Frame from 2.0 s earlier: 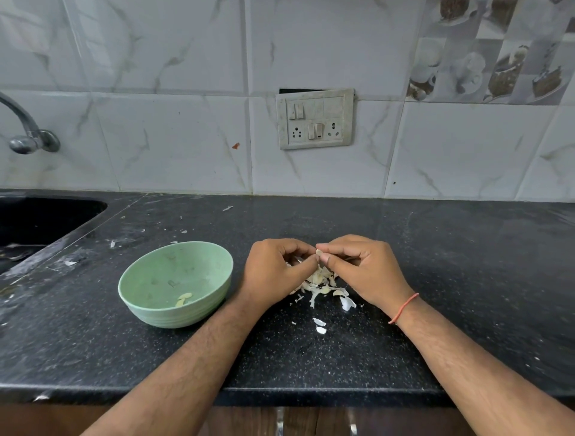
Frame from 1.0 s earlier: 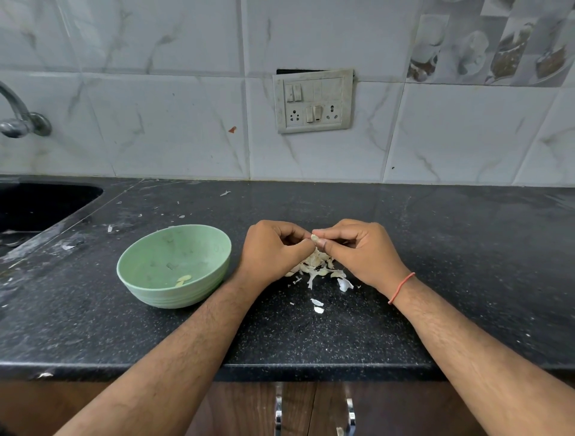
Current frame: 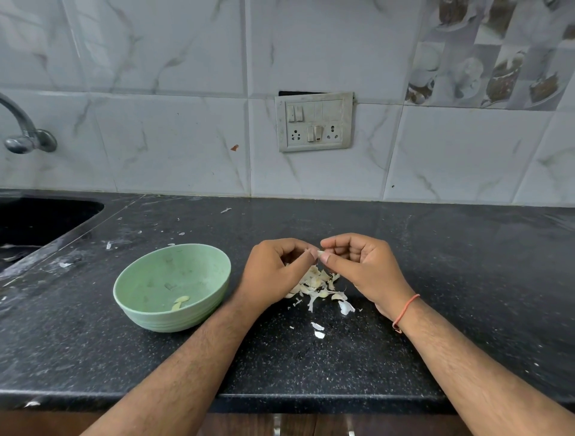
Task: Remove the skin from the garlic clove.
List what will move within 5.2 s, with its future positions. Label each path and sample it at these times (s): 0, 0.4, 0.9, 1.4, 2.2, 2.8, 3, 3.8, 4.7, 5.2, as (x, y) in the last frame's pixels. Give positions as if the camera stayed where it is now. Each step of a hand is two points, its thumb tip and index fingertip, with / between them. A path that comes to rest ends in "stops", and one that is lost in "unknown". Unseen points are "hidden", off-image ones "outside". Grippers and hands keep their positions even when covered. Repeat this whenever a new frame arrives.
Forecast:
small garlic clove: (320, 254) (317, 254) (318, 250) (318, 249) (317, 256) (315, 257) (315, 260) (346, 246) (311, 250) (313, 247)
left hand: (313, 251)/(319, 253) (310, 250)/(314, 258) (311, 246)/(316, 255) (315, 253)/(316, 249) (312, 263)/(313, 261) (313, 265)/(314, 263) (314, 269)/(311, 267) (298, 250)/(302, 263) (314, 261)/(311, 256) (312, 252)/(312, 245)
right hand: (324, 258)/(324, 246) (320, 258)/(319, 255) (322, 260)/(320, 250) (323, 256)/(321, 248) (320, 259)/(319, 257) (321, 259)/(319, 255) (320, 262)/(317, 259) (352, 245)/(345, 249) (317, 250)/(314, 249) (318, 254)/(315, 248)

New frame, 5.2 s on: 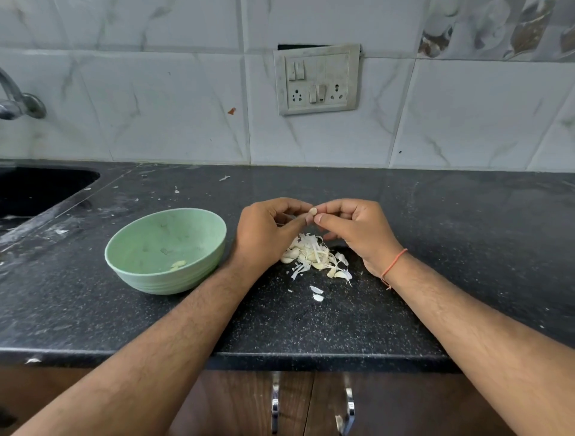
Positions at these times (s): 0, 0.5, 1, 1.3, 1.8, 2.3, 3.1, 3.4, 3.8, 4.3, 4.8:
small garlic clove: (313, 211) (312, 212) (311, 219) (312, 223) (311, 227) (315, 211) (315, 216) (314, 218) (312, 212) (309, 204) (319, 203)
left hand: (311, 216)/(311, 208) (307, 215)/(311, 210) (313, 221)/(309, 221) (315, 224)/(310, 225) (311, 228)/(308, 231) (312, 215)/(311, 216) (318, 224)/(314, 220) (317, 223)/(305, 226) (317, 214)/(313, 230) (304, 199)/(298, 231) (301, 203)/(308, 227)
right hand: (318, 218)/(315, 212) (317, 214)/(316, 211) (316, 223)/(315, 219) (316, 227)/(315, 226) (315, 230)/(315, 229) (321, 212)/(320, 213) (318, 207)/(314, 220) (316, 207)/(314, 226) (322, 206)/(318, 226) (312, 212)/(305, 199) (325, 198)/(320, 207)

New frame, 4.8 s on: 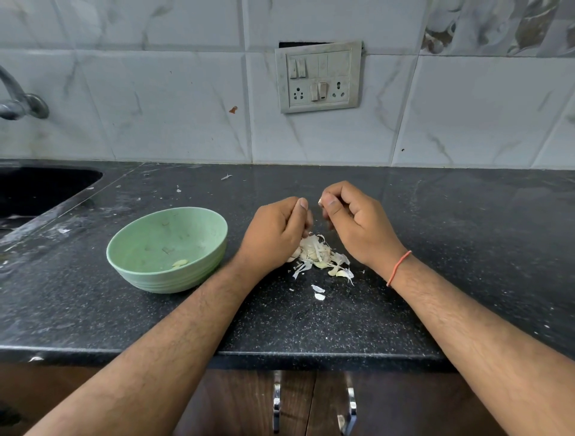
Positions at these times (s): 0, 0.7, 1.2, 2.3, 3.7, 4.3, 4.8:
left hand: (302, 202)/(309, 226) (305, 204)/(309, 210) (306, 200)/(308, 196) (299, 206)/(306, 184) (307, 210)/(307, 212) (309, 204)/(308, 207) (307, 210)/(307, 213)
right hand: (327, 197)/(322, 206) (321, 204)/(313, 209) (323, 199)/(316, 203) (330, 192)/(325, 197) (320, 210)/(319, 200) (321, 210)/(316, 206) (317, 214)/(316, 208)

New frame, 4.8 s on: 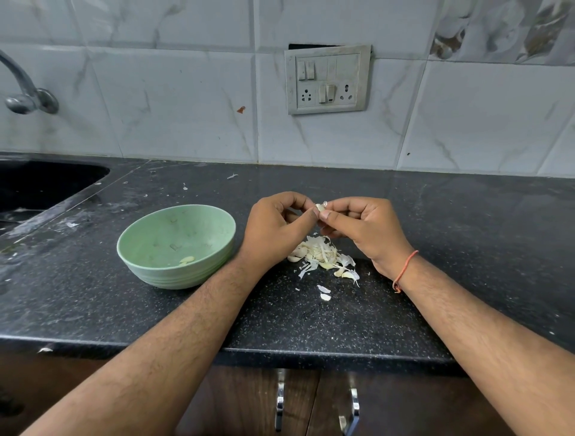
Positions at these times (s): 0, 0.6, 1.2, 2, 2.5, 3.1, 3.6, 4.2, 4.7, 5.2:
small garlic clove: (321, 209) (319, 213) (318, 216) (318, 224) (317, 218) (318, 217) (319, 215) (318, 213) (320, 209) (322, 208)
left hand: (314, 211)/(314, 214) (313, 203)/(316, 214) (307, 203)/(309, 213) (311, 224)/(314, 225) (309, 219)/(313, 219) (307, 217)/(314, 220) (309, 219)/(314, 222) (313, 214)/(314, 217) (305, 212)/(310, 217) (312, 208)/(318, 206)
right hand: (324, 215)/(323, 209) (319, 219)/(323, 212) (318, 225)/(323, 217) (313, 232)/(320, 225) (319, 228)/(321, 219) (322, 226)/(321, 221) (323, 222)/(322, 217) (323, 218)/(317, 220) (326, 213)/(320, 216) (326, 215)/(326, 209)

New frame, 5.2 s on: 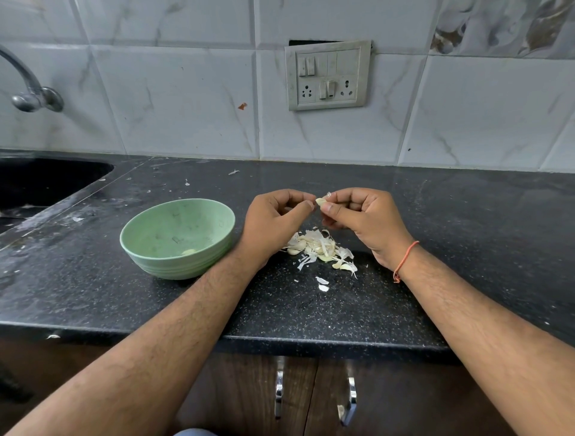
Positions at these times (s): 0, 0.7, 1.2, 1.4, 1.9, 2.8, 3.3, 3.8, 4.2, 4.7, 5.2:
left hand: (311, 201)/(317, 199) (312, 202)/(314, 209) (311, 204)/(310, 213) (310, 205)/(310, 212) (313, 206)/(312, 214) (307, 206)/(309, 222) (298, 195)/(309, 217) (319, 207)/(319, 206) (315, 198)/(314, 199) (314, 203)/(316, 207) (319, 216)/(317, 217)
right hand: (325, 209)/(325, 202) (322, 210)/(320, 209) (320, 211)/(317, 210) (317, 216)/(317, 210) (318, 214)/(318, 207) (330, 202)/(321, 205) (326, 203)/(326, 209) (325, 208)/(326, 209) (323, 213)/(332, 203) (325, 207)/(326, 204) (326, 215)/(324, 211)

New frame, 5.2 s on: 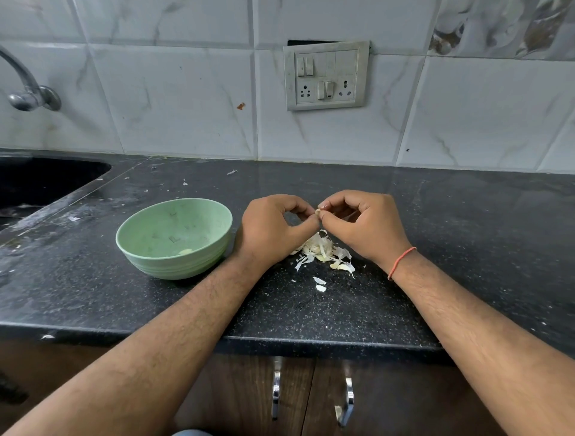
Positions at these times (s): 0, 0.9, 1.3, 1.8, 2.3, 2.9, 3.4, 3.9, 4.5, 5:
left hand: (317, 216)/(314, 217) (314, 214)/(313, 215) (300, 189)/(310, 215) (315, 215)/(316, 212) (316, 218)/(314, 218) (315, 215)/(315, 217) (317, 216)/(316, 217) (312, 213)/(310, 215) (317, 219)/(312, 223) (310, 218)/(312, 220)
right hand: (323, 214)/(322, 211) (322, 210)/(320, 207) (329, 203)/(325, 196) (325, 212)/(322, 204) (322, 213)/(317, 199) (325, 212)/(322, 195) (323, 209)/(323, 192) (320, 212)/(320, 209) (321, 221)/(322, 222) (318, 214)/(321, 218)

